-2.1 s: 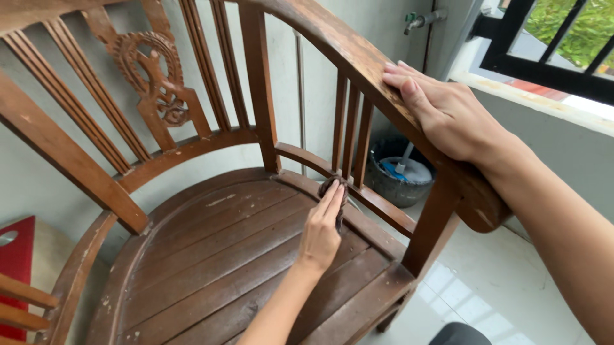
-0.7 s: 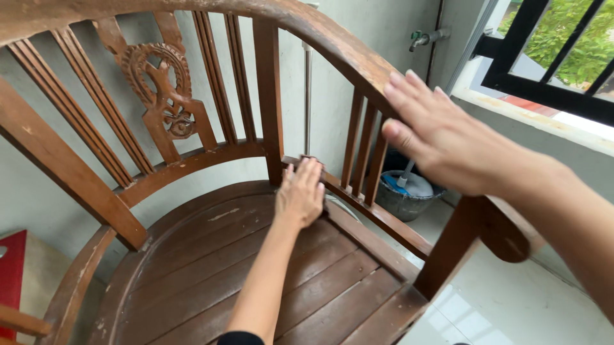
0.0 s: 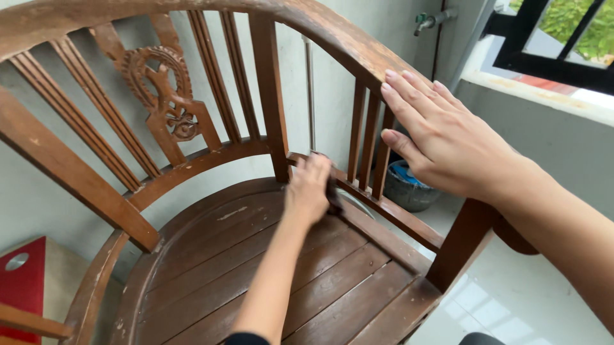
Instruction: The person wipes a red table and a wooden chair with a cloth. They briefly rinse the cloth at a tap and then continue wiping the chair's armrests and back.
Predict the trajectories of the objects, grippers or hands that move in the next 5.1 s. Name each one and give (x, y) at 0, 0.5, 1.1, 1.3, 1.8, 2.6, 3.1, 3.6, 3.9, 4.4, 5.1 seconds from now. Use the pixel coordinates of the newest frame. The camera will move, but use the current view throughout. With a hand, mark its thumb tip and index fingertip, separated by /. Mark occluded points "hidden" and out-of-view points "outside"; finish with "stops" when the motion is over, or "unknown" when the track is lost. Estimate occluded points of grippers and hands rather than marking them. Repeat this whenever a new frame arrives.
dark brown cloth: (327, 186) (342, 189) (299, 161) (303, 188) (278, 244) (255, 191) (251, 148) (155, 177) (131, 193) (236, 146) (83, 257)
left hand: (320, 180)/(324, 159) (332, 195)/(344, 167) (301, 173)/(299, 154) (296, 204)/(294, 174) (259, 229)/(262, 210) (201, 267)/(190, 247) (208, 266)/(190, 250) (207, 264)/(188, 248) (205, 263)/(185, 249) (206, 264)/(186, 250) (205, 262)/(189, 254)
right hand: (387, 135)/(389, 84) (389, 133)/(392, 81) (387, 134)/(387, 84) (384, 132)/(384, 82) (293, 249)/(270, 209) (268, 172)/(263, 169) (257, 170)/(237, 149) (172, 190)/(148, 185) (140, 212)/(122, 207) (240, 160)/(227, 158) (103, 256)/(81, 254)

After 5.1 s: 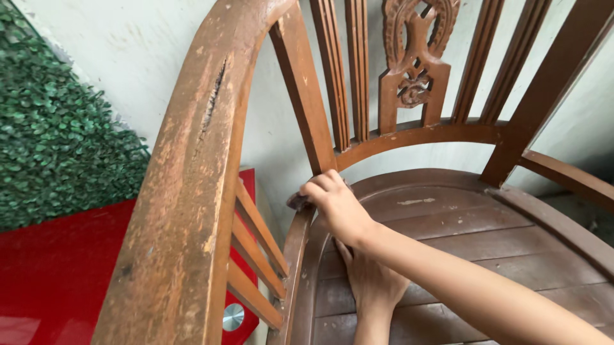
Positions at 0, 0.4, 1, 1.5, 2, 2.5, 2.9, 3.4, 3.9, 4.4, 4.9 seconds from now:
dark brown cloth: (303, 197) (289, 228) (316, 191) (306, 193) (298, 264) outside (287, 343) (316, 214) (297, 325) (313, 214) outside
left hand: (406, 248)/(383, 230) (395, 248)/(369, 223) (403, 250)/(370, 220) (400, 251)/(374, 225) (400, 299)/(387, 269) outside outside outside outside outside outside
right hand: (318, 203)/(304, 195) (304, 240)/(287, 228) (319, 209)/(298, 196) (321, 205)/(297, 194) (315, 284)/(288, 259) outside outside (306, 250)/(284, 235) outside (328, 233)/(300, 212) outside

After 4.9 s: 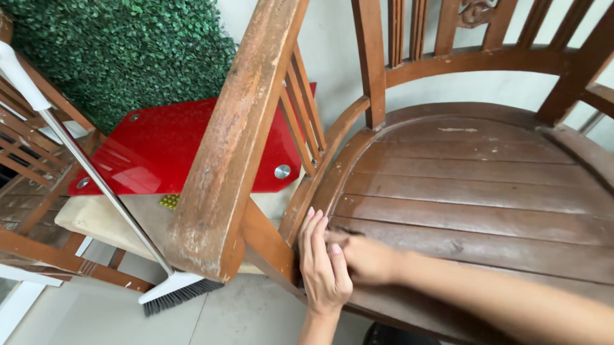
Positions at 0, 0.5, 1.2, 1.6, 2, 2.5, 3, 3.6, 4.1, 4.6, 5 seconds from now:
dark brown cloth: (341, 235) (340, 212) (350, 232) (387, 165) (357, 248) (335, 276) (313, 241) (319, 235) (334, 279) (349, 250) (365, 249)
left hand: (333, 246)/(323, 216) (337, 244)/(326, 215) (333, 243)/(326, 216) (331, 245)/(326, 217) (324, 275)/(328, 253) (288, 285)/(255, 268) (291, 281)/(264, 271) (289, 280)/(264, 269) (291, 281)/(264, 270) (290, 281)/(265, 271) (305, 304)/(283, 297)
right hand: (337, 270)/(325, 261) (354, 234)/(323, 220) (364, 252)/(336, 238) (387, 182)/(360, 164) (388, 277)/(347, 271) (353, 310)/(324, 294) (331, 254)/(305, 236) (323, 269)/(298, 254) (335, 318)/(314, 293) (357, 280)/(325, 258) (396, 256)/(354, 238)

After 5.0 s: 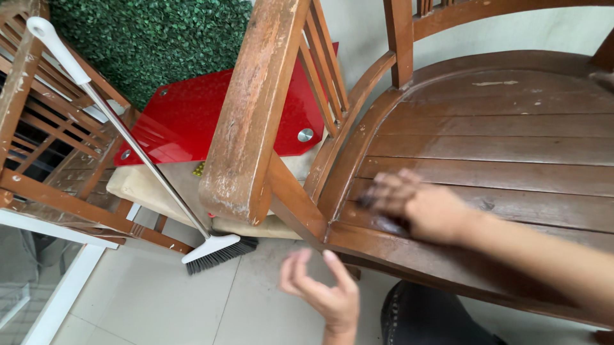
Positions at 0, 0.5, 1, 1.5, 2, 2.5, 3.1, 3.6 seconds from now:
dark brown cloth: (386, 207) (418, 129) (442, 90) (451, 83) (426, 74) (532, 50) (475, 64) (505, 74)
left hand: (327, 251)/(306, 244) (378, 203)/(351, 175) (400, 212)/(356, 181) (392, 213)/(355, 186) (395, 213)/(358, 184) (392, 212)/(356, 181) (394, 211)/(360, 180) (394, 211)/(362, 179)
right hand: (417, 213)/(374, 197) (434, 159)/(412, 132) (455, 110)/(438, 86) (451, 108)/(435, 83) (429, 96)/(421, 76) (516, 68)/(525, 54) (467, 82)/(471, 59) (473, 90)/(495, 76)

